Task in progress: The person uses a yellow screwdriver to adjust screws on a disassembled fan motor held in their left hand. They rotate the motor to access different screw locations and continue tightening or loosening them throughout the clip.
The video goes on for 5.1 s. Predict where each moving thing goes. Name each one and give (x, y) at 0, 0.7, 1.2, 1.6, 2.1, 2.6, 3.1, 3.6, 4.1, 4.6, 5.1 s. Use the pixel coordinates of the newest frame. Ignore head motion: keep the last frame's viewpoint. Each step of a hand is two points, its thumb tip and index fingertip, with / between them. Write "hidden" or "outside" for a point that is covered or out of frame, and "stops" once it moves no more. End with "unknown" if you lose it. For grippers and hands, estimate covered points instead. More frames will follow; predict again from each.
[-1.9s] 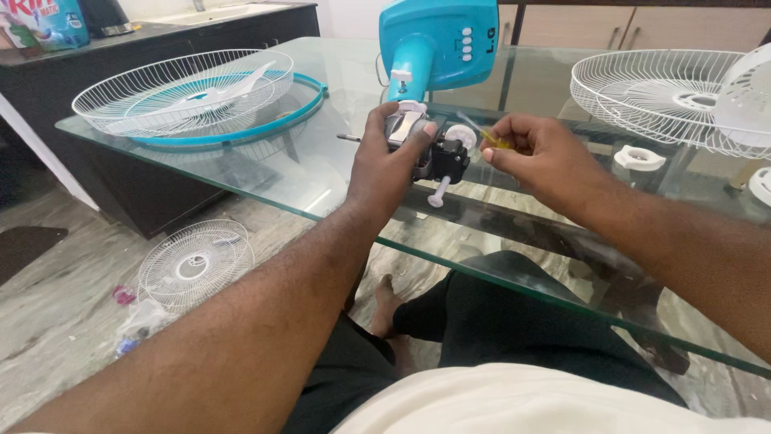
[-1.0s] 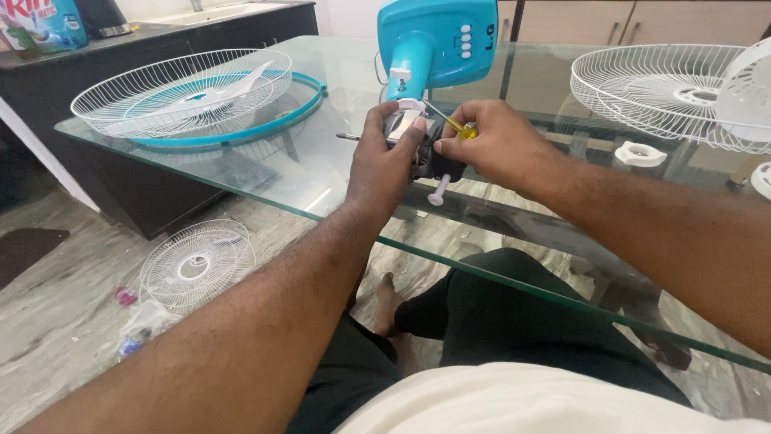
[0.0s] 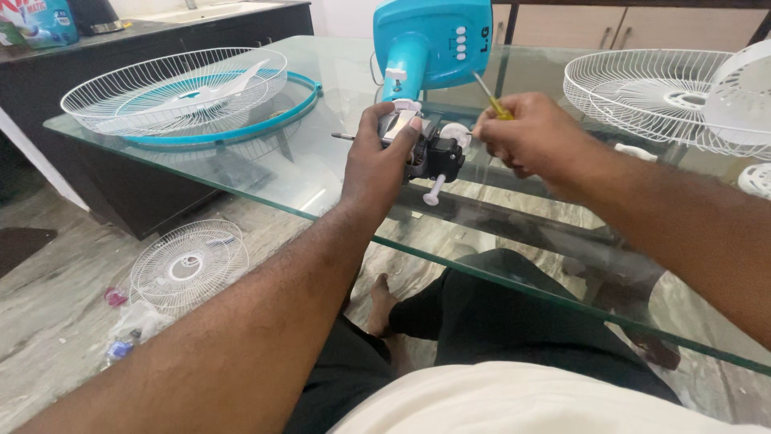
yellow screwdriver: (499, 108) (643, 117) (648, 113) (605, 105) (592, 115) (646, 129) (645, 129) (643, 130) (648, 123) (630, 125) (594, 139)
right hand: (480, 132)/(482, 140) (640, 141)/(650, 151) (631, 140)/(654, 130) (583, 125)/(599, 117) (574, 137)/(586, 131) (643, 153)/(644, 147) (640, 155)/(647, 149) (641, 153)/(656, 146) (636, 148)/(657, 141) (616, 150)/(636, 142) (581, 161)/(590, 149)

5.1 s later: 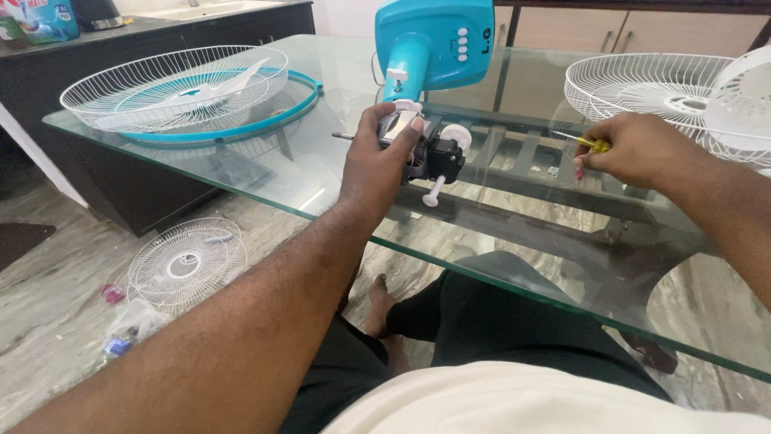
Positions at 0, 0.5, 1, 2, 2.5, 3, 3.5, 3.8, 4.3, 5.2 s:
turquoise table fan body with exposed motor: (412, 92) (412, 91) (411, 91) (413, 85) (412, 74) (416, 62) (410, 69) (425, 72) (445, 85) (446, 84)
yellow screwdriver: (593, 145) (568, 147) (508, 158) (525, 155) (518, 161) (513, 161) (499, 166) (489, 168) (488, 169) (495, 165)
left hand: (417, 121)/(395, 106) (449, 148)/(389, 103) (450, 172)/(396, 101) (438, 159)/(405, 105) (424, 122)/(391, 85) (384, 98)/(363, 82) (351, 87)/(350, 81) (372, 102)/(361, 84) (394, 133)/(377, 96) (402, 145)/(380, 103)
right hand: (579, 165)/(588, 154) (543, 118)/(523, 150) (490, 172)/(479, 191) (499, 152)/(477, 165) (500, 148)/(472, 167) (495, 156)/(474, 180) (489, 177)/(476, 190) (487, 179)/(474, 187) (492, 175)/(478, 179) (473, 162)/(439, 161)

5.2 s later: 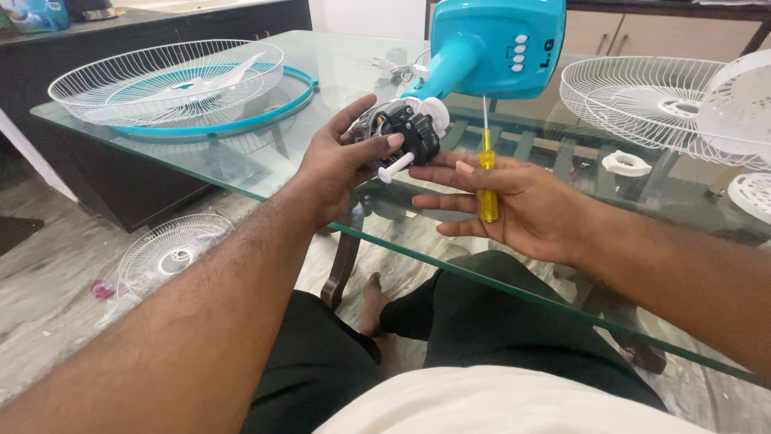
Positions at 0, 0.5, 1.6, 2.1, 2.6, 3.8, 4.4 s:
yellow screwdriver: (488, 164) (484, 168) (466, 178) (451, 189) (447, 182) (460, 179) (461, 181)
left hand: (394, 144)/(372, 102) (396, 142)/(371, 111) (399, 126)/(359, 101) (394, 127)/(356, 102) (397, 127)/(356, 102) (402, 137)/(356, 105) (421, 150)/(382, 106)
right hand: (465, 161)/(431, 160) (464, 168)/(432, 163) (470, 167)/(450, 187) (452, 172)/(432, 199) (447, 167)/(433, 194) (452, 163)/(439, 189) (457, 165)/(449, 196)

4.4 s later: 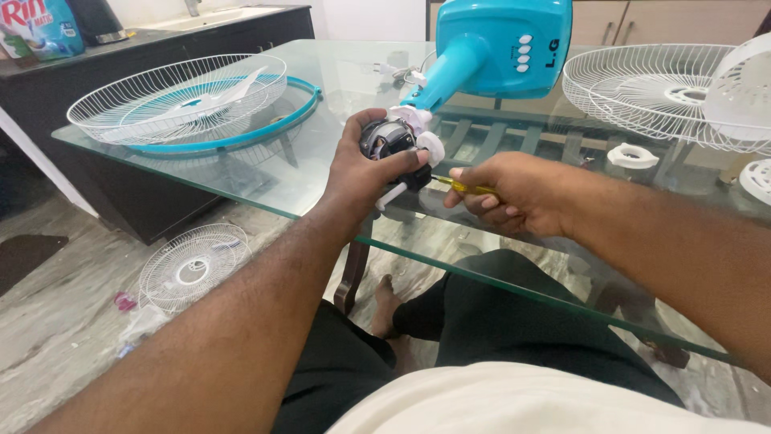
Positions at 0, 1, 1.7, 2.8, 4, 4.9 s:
yellow screwdriver: (464, 187) (458, 188) (454, 183) (461, 162) (467, 166) (469, 166)
left hand: (422, 159)/(384, 117) (441, 170)/(393, 113) (443, 173)/(391, 110) (425, 144)/(377, 111) (415, 135)/(377, 114) (422, 146)/(371, 115)
right hand: (459, 172)/(453, 202) (451, 180)/(462, 214) (451, 183)/(466, 204) (471, 157)/(450, 159) (458, 160)/(467, 191) (455, 165)/(466, 194)

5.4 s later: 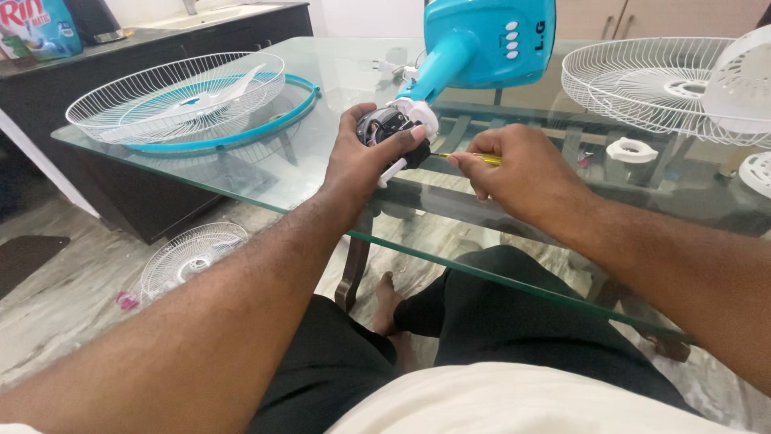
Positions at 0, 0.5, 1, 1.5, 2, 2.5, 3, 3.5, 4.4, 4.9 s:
yellow screwdriver: (467, 158) (467, 156) (462, 156) (465, 156) (463, 155) (458, 156) (459, 159) (461, 166) (467, 174) (465, 175)
left hand: (417, 135)/(368, 110) (415, 136)/(369, 108) (409, 135)/(367, 110) (410, 137)/(370, 110) (402, 133)/(369, 107) (403, 133)/(368, 106) (405, 135)/(368, 108) (417, 146)/(376, 105) (435, 165)/(387, 105) (435, 164)/(387, 110)
right hand: (456, 162)/(470, 186) (450, 166)/(466, 163) (449, 159)/(450, 157) (470, 143)/(451, 152) (468, 150)/(458, 152) (461, 155)/(451, 152) (457, 148)/(456, 164) (463, 139)/(469, 192) (461, 160)/(463, 194) (461, 164)/(463, 195)

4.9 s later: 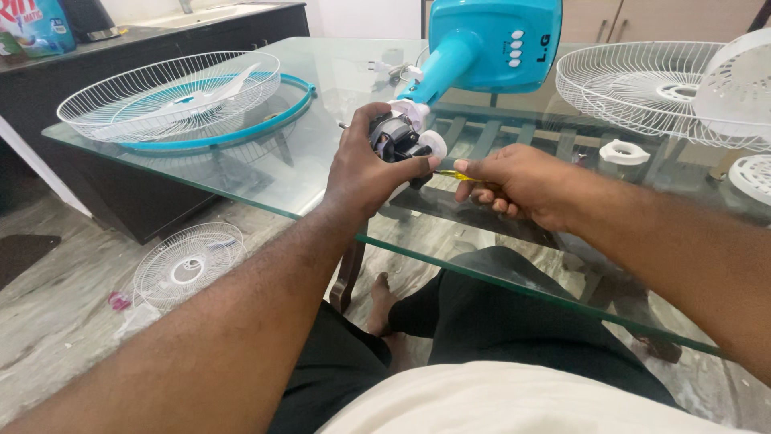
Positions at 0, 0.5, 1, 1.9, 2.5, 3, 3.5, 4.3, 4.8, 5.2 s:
yellow screwdriver: (465, 176) (457, 172) (462, 173) (456, 153) (459, 154) (450, 163) (461, 171) (449, 175) (459, 174) (459, 179)
left hand: (436, 166)/(387, 110) (430, 158)/(380, 113) (429, 158)/(379, 113) (402, 131)/(368, 107) (404, 131)/(368, 108) (405, 128)/(369, 106) (414, 142)/(376, 109) (428, 155)/(381, 112) stops
right hand: (461, 165)/(463, 196) (455, 175)/(463, 192) (447, 182)/(465, 186) (459, 145)/(439, 152) (467, 138)/(451, 155) (452, 158)/(450, 169) (460, 158)/(440, 187) (449, 174)/(448, 194) (453, 186)/(455, 174) (460, 163)/(451, 182)

